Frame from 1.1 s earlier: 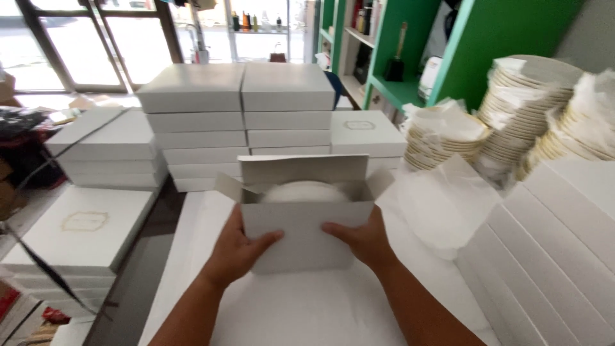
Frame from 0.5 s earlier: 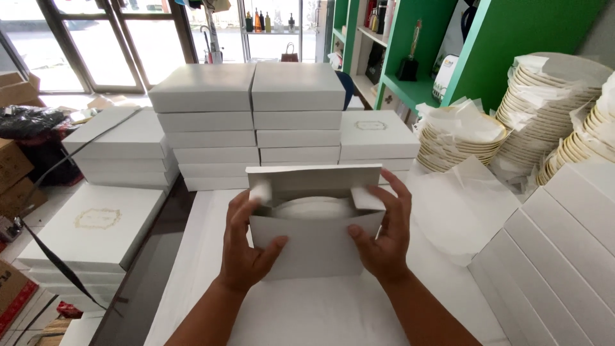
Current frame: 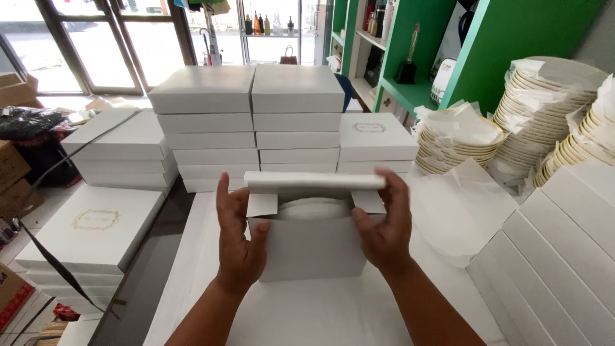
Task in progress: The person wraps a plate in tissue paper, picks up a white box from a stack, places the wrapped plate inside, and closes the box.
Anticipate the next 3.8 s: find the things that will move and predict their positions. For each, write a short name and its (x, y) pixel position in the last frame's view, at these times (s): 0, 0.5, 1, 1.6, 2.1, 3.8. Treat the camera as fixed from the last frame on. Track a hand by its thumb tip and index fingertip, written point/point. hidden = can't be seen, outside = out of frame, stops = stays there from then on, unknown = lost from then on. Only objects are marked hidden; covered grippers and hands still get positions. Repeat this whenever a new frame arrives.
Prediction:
white cardboard box: (312, 233) (314, 234) (316, 234) (314, 235) (306, 236) (385, 275)
left hand: (262, 223)/(231, 183) (254, 215)/(263, 203) (253, 216)/(265, 211) (274, 230)/(269, 213) (286, 231)/(283, 223) (352, 338)/(375, 319)
right hand: (359, 209)/(377, 174) (383, 207)/(380, 199) (388, 209)/(383, 202) (386, 221)/(383, 206) (337, 221)/(336, 219) (461, 318)/(443, 325)

